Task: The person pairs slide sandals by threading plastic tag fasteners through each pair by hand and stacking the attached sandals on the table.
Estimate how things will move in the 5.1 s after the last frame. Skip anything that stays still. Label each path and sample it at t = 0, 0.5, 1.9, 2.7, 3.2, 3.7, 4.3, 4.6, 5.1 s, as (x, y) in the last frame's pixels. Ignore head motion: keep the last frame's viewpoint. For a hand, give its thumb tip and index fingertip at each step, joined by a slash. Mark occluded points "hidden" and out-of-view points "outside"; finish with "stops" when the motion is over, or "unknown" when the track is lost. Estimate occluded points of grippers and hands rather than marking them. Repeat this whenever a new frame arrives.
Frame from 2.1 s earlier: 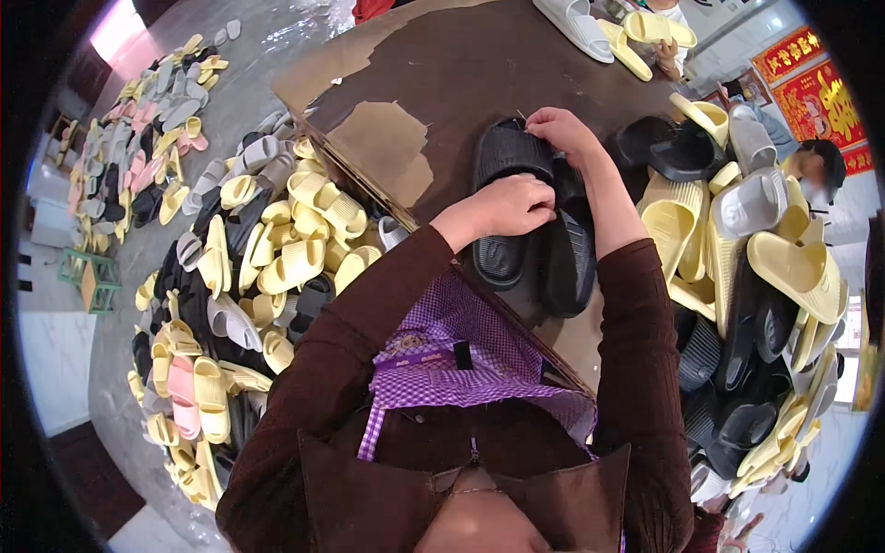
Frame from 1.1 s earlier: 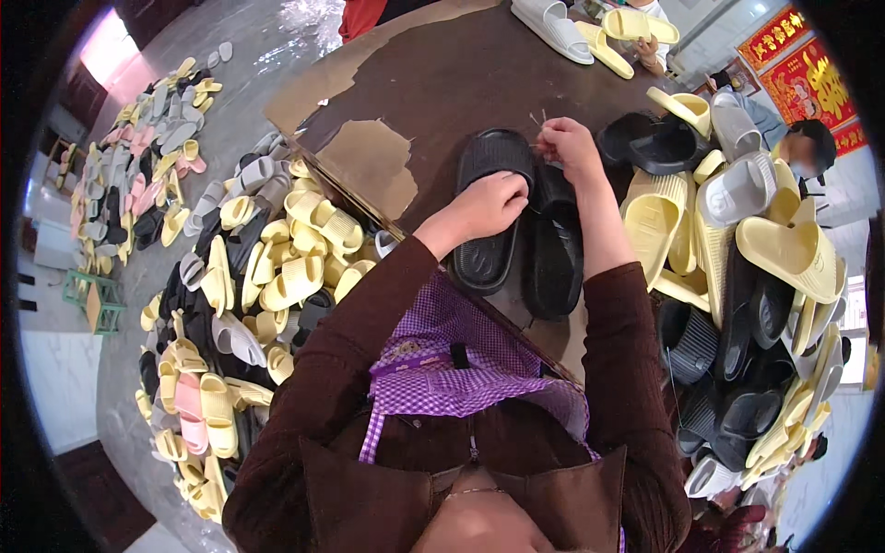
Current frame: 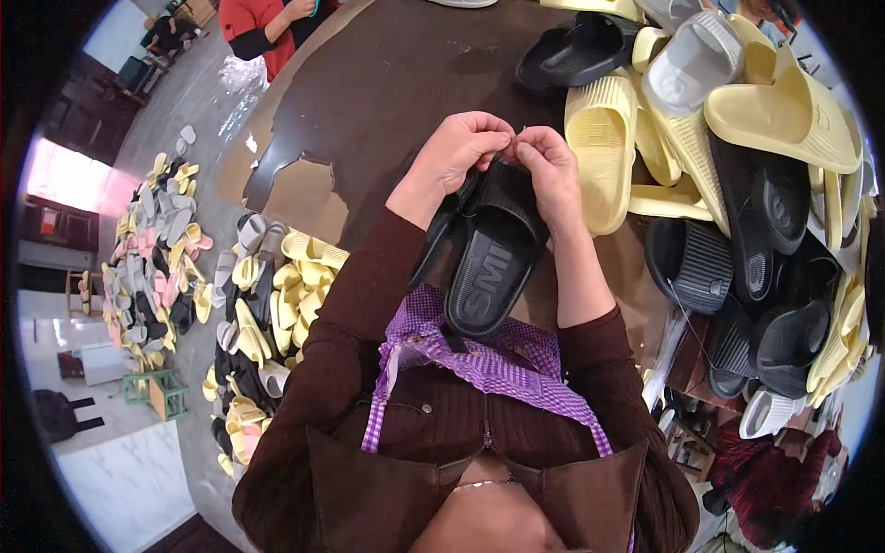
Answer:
black slide sandal: (437, 218) (427, 209) (428, 218) (425, 213) (440, 202) (430, 212) (430, 198) (428, 179) (439, 156)
black slide sandal: (496, 249) (495, 249) (491, 248) (492, 248) (491, 246) (491, 246) (501, 241) (494, 224) (505, 163)
clear plastic tag fastener: (516, 135) (518, 134) (506, 138) (512, 142) (496, 149) (478, 158) (472, 133) (472, 103) (470, 50)
left hand: (508, 135)/(512, 135) (512, 145)/(513, 142) (501, 134)/(500, 132) (507, 145)/(507, 144) (434, 139)/(431, 125) (377, 269)/(379, 273) (411, 281)/(421, 281) (409, 280)/(419, 272) (434, 275)/(441, 265)
right hand: (515, 144)/(514, 138) (512, 144)/(513, 138) (512, 147)/(510, 144) (515, 148)/(513, 145) (529, 141)/(526, 135) (567, 187)/(560, 175) (521, 327)/(521, 302) (492, 296)/(494, 281) (507, 258)/(519, 221)

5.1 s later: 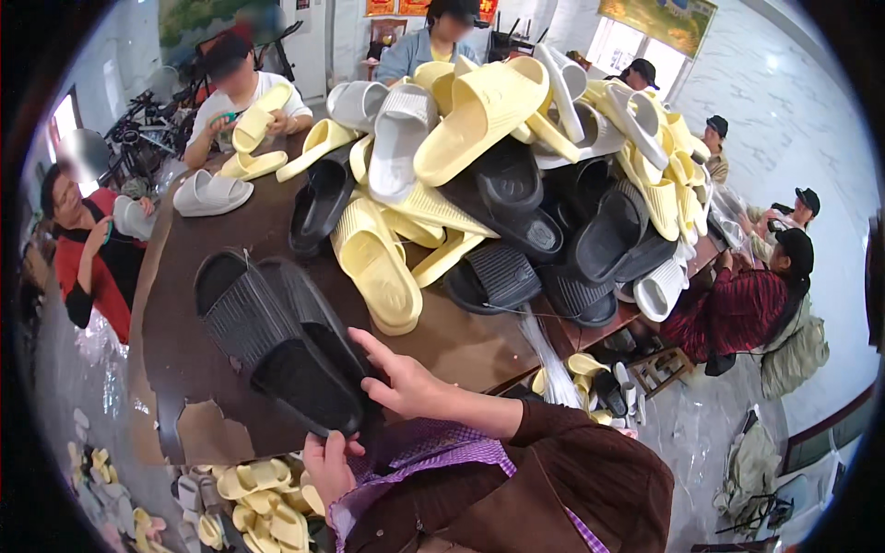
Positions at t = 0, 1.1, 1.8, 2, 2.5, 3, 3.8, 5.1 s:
black slide sandal: (277, 346) (360, 204) (638, 83) (635, 83) hidden hidden hidden hidden
black slide sandal: (321, 321) (415, 168) (662, 87) (673, 115) hidden hidden hidden hidden
black slide sandal: hidden hidden hidden hidden hidden outside (348, 541) outside
black slide sandal: hidden hidden hidden hidden hidden (312, 548) (340, 531) (227, 535)
left hand: (334, 430)/(334, 421) (333, 411)/(333, 405) (322, 413)/(325, 410) (325, 413)/(328, 410) (334, 414)/(338, 412) (342, 474)/(341, 471) (366, 542)/(367, 544) outside
right hand: (365, 383)/(355, 353) (442, 284)/(443, 255) (671, 103)/(671, 107) (678, 129)/(675, 127) (679, 156)/(681, 144) (376, 379)/(362, 373) (345, 419)/(336, 423) (343, 431)/(326, 427)

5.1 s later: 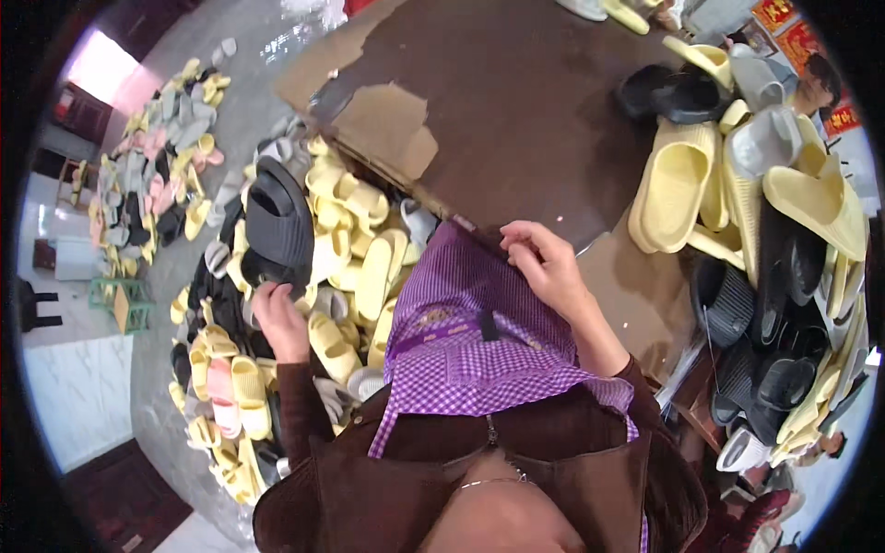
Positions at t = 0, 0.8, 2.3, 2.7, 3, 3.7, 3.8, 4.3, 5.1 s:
black slide sandal: (274, 242) (512, 136) (421, 121) (495, 115) (510, 125) (484, 134) (498, 135) (490, 136) (490, 136)
black slide sandal: (279, 210) (585, 163) (617, 173) (629, 157) (579, 160) (574, 177) stops
left hand: (285, 298)/(287, 287) (493, 168)/(492, 134) (378, 140)/(331, 97) (449, 102)/(477, 30) (502, 96)/(532, 52) (494, 168)/(502, 151) (502, 172)/(510, 155) (562, 239)/(580, 226) (617, 323)/(625, 319)
right hand: (515, 248)/(509, 229) (641, 193)/(655, 171) (687, 201)/(701, 175) (698, 113)/(692, 85) (618, 68)/(615, 48) (638, 318)/(647, 313) (649, 334)/(659, 330) (670, 368)/(678, 367) (644, 359)/(648, 354)

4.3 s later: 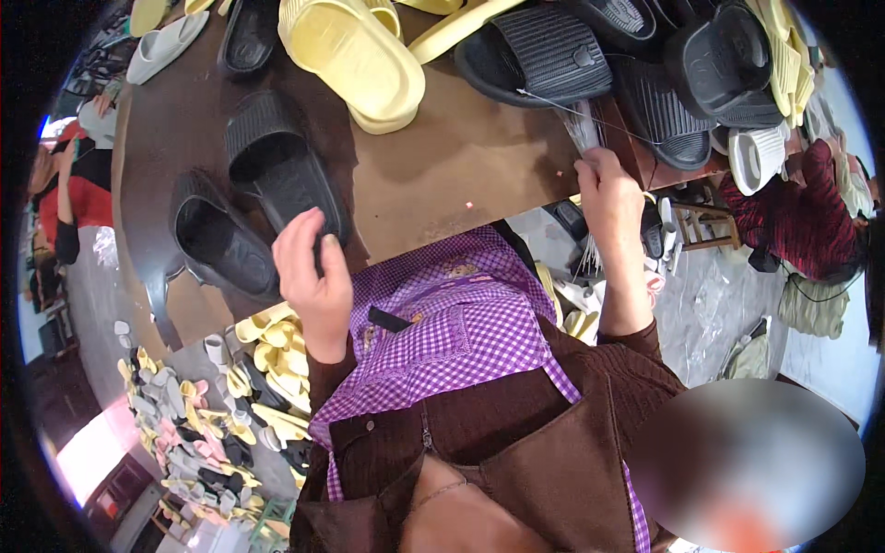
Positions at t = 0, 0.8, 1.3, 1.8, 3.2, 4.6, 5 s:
clear plastic tag fastener: hidden (458, 177) (352, 183) (328, 256) (281, 198) (275, 134) (245, 94)
left hand: (320, 240)/(313, 217) (458, 217)/(459, 206) (342, 222)/(337, 218) (343, 275)/(335, 269) (273, 223)/(270, 219) (252, 179)/(248, 191) (251, 184)/(242, 197)
right hand: (585, 165)/(593, 154) (541, 195)/(538, 186) (582, 163)/(579, 155) (406, 242)/(384, 223) (292, 181)/(291, 174) (270, 82)/(279, 79) (258, 93)/(259, 85)

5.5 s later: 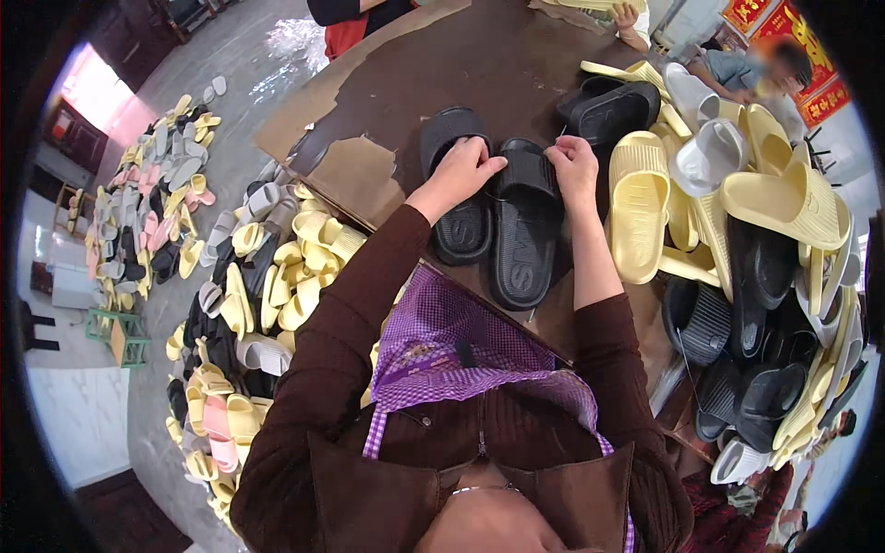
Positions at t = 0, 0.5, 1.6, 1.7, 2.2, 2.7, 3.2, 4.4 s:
black slide sandal: (458, 187) (454, 181) (467, 186) (469, 185) (464, 189) (467, 178) (467, 179) (445, 204)
black slide sandal: (526, 223) (526, 223) (526, 223) (526, 223) (526, 223) (526, 223) (526, 223) (513, 248)
clear plastic tag fastener: (557, 142) (564, 143) (560, 146) (560, 145) (554, 145) (520, 112) (500, 111) (548, 147)
left hand: (501, 162)/(480, 159) (491, 163)/(473, 149) (459, 162)/(462, 145) (467, 163)/(470, 151) (475, 158)/(481, 147) (484, 157)/(494, 151) (487, 156)/(501, 150) (540, 151)/(544, 143)
right hand: (550, 147)/(555, 142) (554, 154)/(558, 149) (549, 154)/(553, 150) (549, 154)/(553, 149) (551, 156)/(553, 150) (528, 119)/(526, 113) (510, 123)/(508, 120) (550, 154)/(553, 152)

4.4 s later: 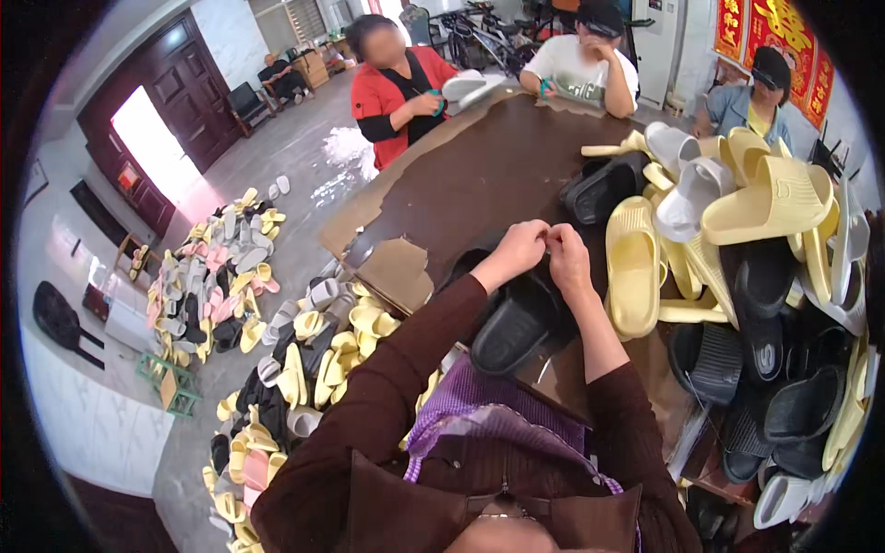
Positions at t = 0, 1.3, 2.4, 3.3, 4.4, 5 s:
black slide sandal: (459, 283) (466, 282) (465, 284) (463, 283) (487, 305) (493, 297)
black slide sandal: (523, 318) (522, 321) (521, 321) (520, 320) (549, 316) (549, 311)
clear plastic tag fastener: (549, 229) (562, 244) (565, 246) (563, 246) hidden (526, 234)
left hand: (543, 234)/(546, 227) (558, 237)/(560, 236) (560, 240)/(562, 240) (559, 245)/(562, 245) (457, 356)/(466, 354) (485, 358)/(492, 344)
right hand: (551, 235)/(553, 233) (564, 251)/(565, 250) (570, 251)/(572, 248) (569, 250)/(569, 247) (547, 356)/(554, 342) (549, 366)/(565, 338)

